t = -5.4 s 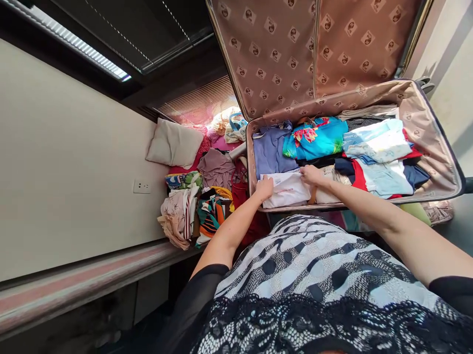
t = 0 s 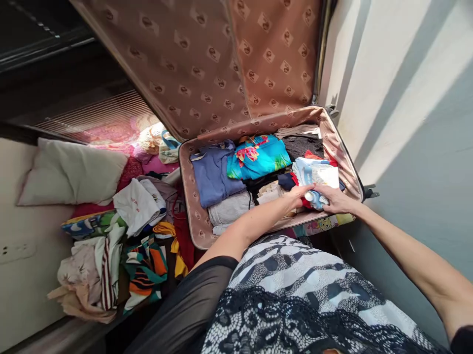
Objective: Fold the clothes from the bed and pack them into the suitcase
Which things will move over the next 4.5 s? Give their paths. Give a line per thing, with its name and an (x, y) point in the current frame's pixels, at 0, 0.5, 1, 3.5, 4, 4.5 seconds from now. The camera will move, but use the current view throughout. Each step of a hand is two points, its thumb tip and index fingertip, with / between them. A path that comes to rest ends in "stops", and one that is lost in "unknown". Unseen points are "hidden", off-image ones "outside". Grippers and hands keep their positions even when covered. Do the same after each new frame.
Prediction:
light blue and white clothes bundle: (316, 180) (213, 189) (178, 260) (177, 244) stops
navy folded garment: (333, 185) (333, 185) (333, 185) (333, 185) (296, 191) (307, 198)
left hand: (318, 179)/(321, 185) (215, 200)/(225, 199) unknown
right hand: (324, 208)/(308, 191) (228, 257)/(191, 246) (201, 284)/(184, 274) (281, 204)/(286, 193) (300, 204)/(298, 200) (302, 208)/(304, 215)

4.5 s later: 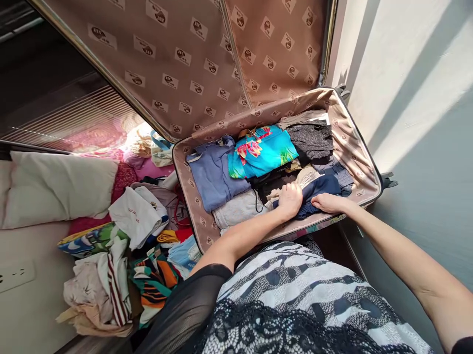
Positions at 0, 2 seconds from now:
black and charcoal garment: (310, 142) (302, 190)
left hand: (298, 194)/(298, 188) (289, 183)/(289, 176)
right hand: (312, 203)/(315, 210) (293, 208)/(295, 206)

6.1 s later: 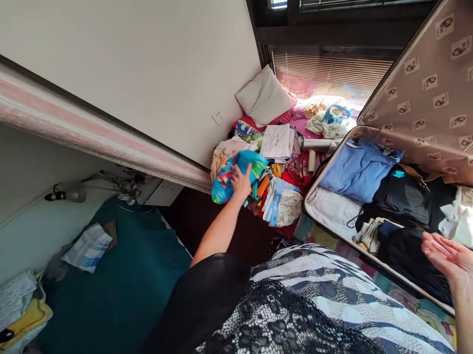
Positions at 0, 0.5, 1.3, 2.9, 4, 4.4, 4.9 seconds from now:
turquoise floral garment: (238, 176) (251, 182) (268, 172) stops
black and charcoal garment: (415, 258) (415, 258) (420, 263) (419, 264) (432, 256) stops
cream white folded garment: (460, 216) (460, 216) (460, 216) (460, 216) (433, 207) (425, 205) (431, 212)
left hand: (253, 184)/(247, 165) (268, 172)/(263, 164) (408, 258)/(413, 238) (403, 264)/(406, 243) (423, 220)/(433, 209) (413, 219)/(418, 209) (415, 220)/(424, 208)

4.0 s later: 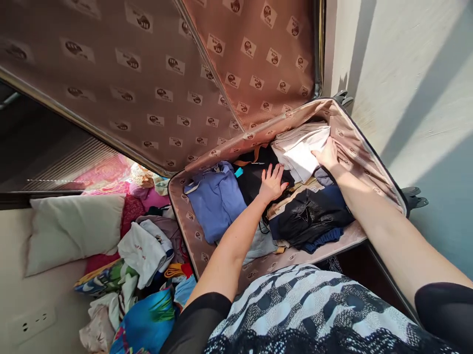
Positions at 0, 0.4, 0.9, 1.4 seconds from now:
left hand: (287, 180)/(283, 165) (285, 182)/(281, 170) (286, 183)/(281, 167) (252, 181)/(255, 177)

